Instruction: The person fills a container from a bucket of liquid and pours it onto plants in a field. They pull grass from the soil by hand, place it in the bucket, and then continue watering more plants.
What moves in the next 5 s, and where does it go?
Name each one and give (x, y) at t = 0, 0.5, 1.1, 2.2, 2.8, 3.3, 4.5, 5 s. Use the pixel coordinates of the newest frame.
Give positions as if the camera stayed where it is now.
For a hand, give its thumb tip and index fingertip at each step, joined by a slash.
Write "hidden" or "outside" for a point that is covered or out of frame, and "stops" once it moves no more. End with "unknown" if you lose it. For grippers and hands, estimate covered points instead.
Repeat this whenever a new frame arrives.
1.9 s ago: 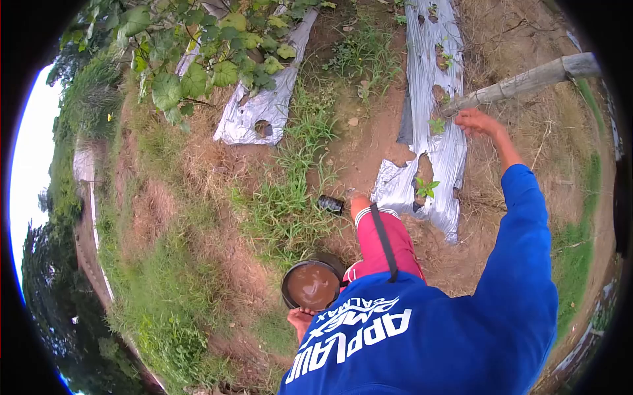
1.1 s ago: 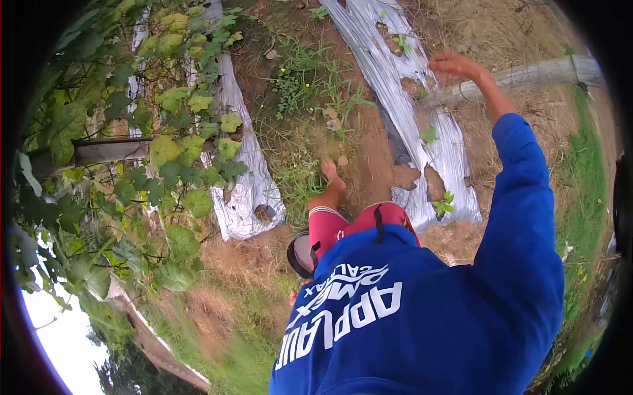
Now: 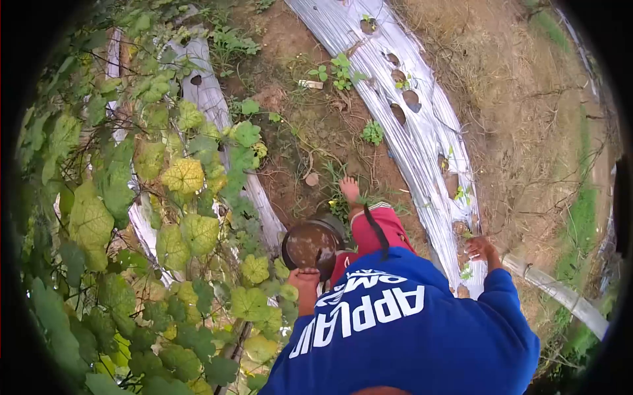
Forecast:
black plastic bucket: (314, 247) (293, 139) (300, 113) stops
small black ribbed can: (410, 335) (410, 335) (410, 335) (410, 335) (410, 335) (412, 334) (433, 305) (426, 277)
left hand: (294, 269)/(299, 273) (272, 138)/(271, 144) (280, 101)/(277, 107) (346, 251)/(338, 248) (446, 294)/(440, 293) (421, 303)/(415, 302) (438, 321)/(445, 315) (434, 298)/(440, 287)
right hand: (470, 240)/(466, 245) (446, 245)/(442, 246) (281, 328)/(280, 325) (373, 335)/(367, 331) (407, 350)/(403, 347) (418, 334)/(419, 334) (443, 321)/(444, 319) (441, 296)/(442, 294)

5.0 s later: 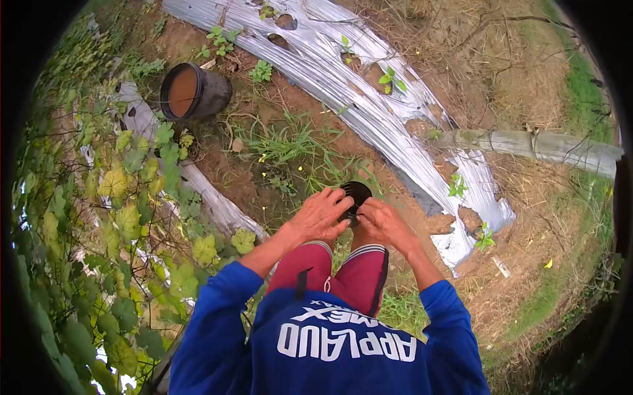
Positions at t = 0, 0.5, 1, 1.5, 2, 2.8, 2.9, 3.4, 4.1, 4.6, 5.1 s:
small black ribbed can: (354, 198) (337, 151) (293, 123) (248, 104) (177, 80) (195, 103) (198, 103) (192, 89) (211, 70) (415, 198) (460, 222)
left hand: (346, 223)/(350, 203) (329, 165)/(325, 154) (278, 126)/(274, 127) (221, 111)/(220, 108) (166, 78)/(164, 81) (192, 81)/(192, 81) (195, 83)/(194, 84) (191, 82)/(188, 87) (209, 78)/(204, 79) (418, 214)/(418, 210) (467, 239)/(468, 231)
right hand: (363, 218)/(364, 214) (347, 153)/(344, 146) (284, 126)/(282, 117) (221, 99)/(220, 94) (190, 75)/(189, 67) (246, 111)/(253, 113) (243, 111)/(250, 113) (243, 114)/(248, 119) (293, 154)/(295, 159) (373, 223)/(373, 222) (390, 230)/(391, 231)

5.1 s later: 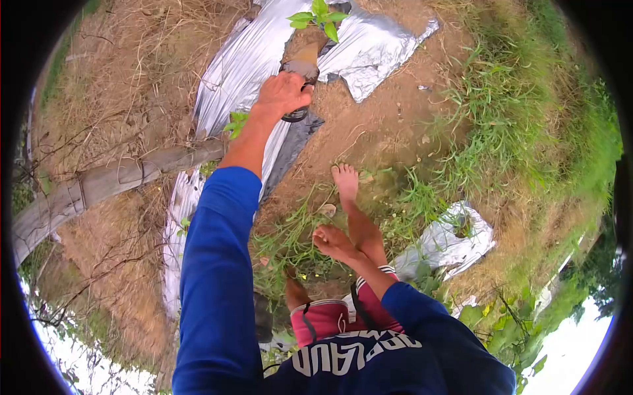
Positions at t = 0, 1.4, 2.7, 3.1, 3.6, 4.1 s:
small black ribbed can: (298, 91) (238, 187) (203, 296) (211, 283) (208, 326) (238, 345)
left hand: (310, 88)/(296, 88) (251, 195)/(249, 195) (207, 298)/(209, 298) (200, 276)/(201, 273) (213, 329)/(215, 329) (238, 343)/(241, 345)
right hand: (314, 239)/(318, 235) (293, 220)/(295, 218) (249, 286)/(255, 282) (244, 289)/(249, 286) (225, 311)/(230, 306) (226, 303)/(230, 297)

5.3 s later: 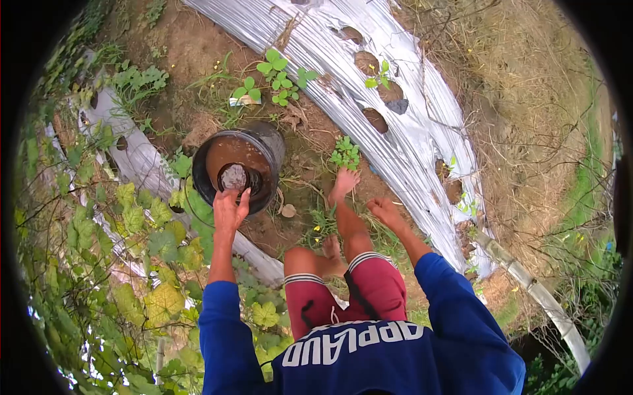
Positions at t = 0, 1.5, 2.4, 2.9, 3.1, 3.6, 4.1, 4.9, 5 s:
small black ribbed can: (236, 180) (325, 62) outside outside outside outside outside (166, 23) (166, 32)
left hand: (246, 191)/(239, 194) (328, 80)/(315, 74) (253, 5)/(247, 8) outside outside outside outside (156, 25)/(154, 28) (156, 37)/(153, 39)
right hand: (369, 204)/(370, 208) (379, 185)/(372, 186) (315, 72)/(314, 84) (254, 33)/(254, 43) (260, 39)/(260, 51) (265, 35)/(264, 47) (266, 60)/(264, 69) (190, 92)/(194, 98) (165, 129)/(171, 129)

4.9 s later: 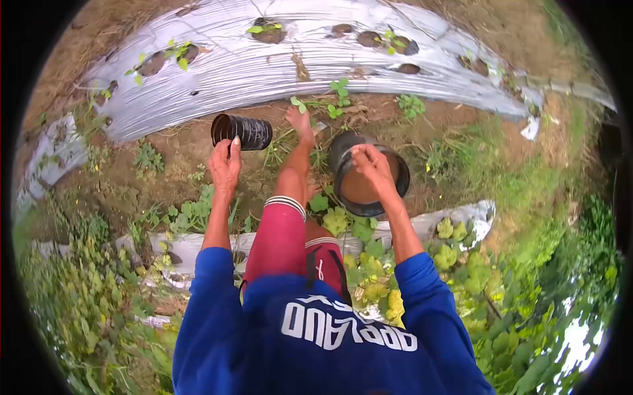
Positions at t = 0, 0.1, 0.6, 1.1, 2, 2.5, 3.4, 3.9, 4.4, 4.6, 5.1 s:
small black ribbed can: (241, 132) (264, 135) (372, 188) (363, 189) (352, 189) (170, 188) (102, 126) (75, 164) (59, 166) (57, 165) (50, 178)
left hand: (237, 141)/(231, 146) (263, 145)/(254, 151) (379, 188)/(367, 186) (373, 178)/(360, 176) (350, 209)/(341, 205) (175, 208)/(174, 203) (102, 123)/(104, 124) (76, 169)/(78, 170) (60, 165)/(62, 167) (56, 162)/(58, 164) (49, 175)/(51, 178)
right hand: (358, 151)/(355, 154) (355, 189)/(350, 188) (334, 245)/(328, 244) (338, 246)/(333, 244) (328, 240)/(326, 239) (242, 212)/(247, 211) (123, 170)/(129, 172) (104, 168)/(109, 170) (83, 183)/(88, 183) (76, 184)/(80, 184) (71, 179)/(75, 178)

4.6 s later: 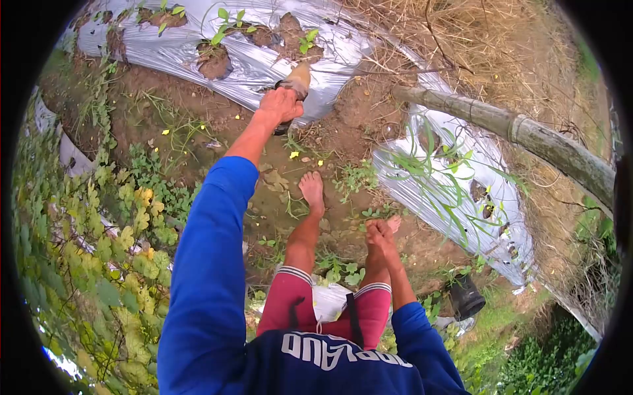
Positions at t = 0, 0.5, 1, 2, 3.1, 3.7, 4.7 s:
small black ribbed can: (287, 105) (240, 101) (222, 69) (153, 52) (113, 51) (174, 95) (292, 167)
tall grass clump: (435, 178) (435, 178) (435, 178) (435, 178) (435, 178) (435, 178) (359, 206)
left hand: (299, 102)/(288, 104) (250, 96)/(240, 104) (231, 54)/(223, 64) (159, 38)/(156, 45) (119, 35)/(116, 39) (157, 93)/(162, 106) (288, 172)/(281, 174)
right hand: (370, 228)/(367, 227) (353, 201)/(352, 202) (319, 165)/(319, 171) (219, 124)/(224, 131) (205, 127)/(207, 133) (282, 160)/(283, 164) (401, 162)/(406, 164)

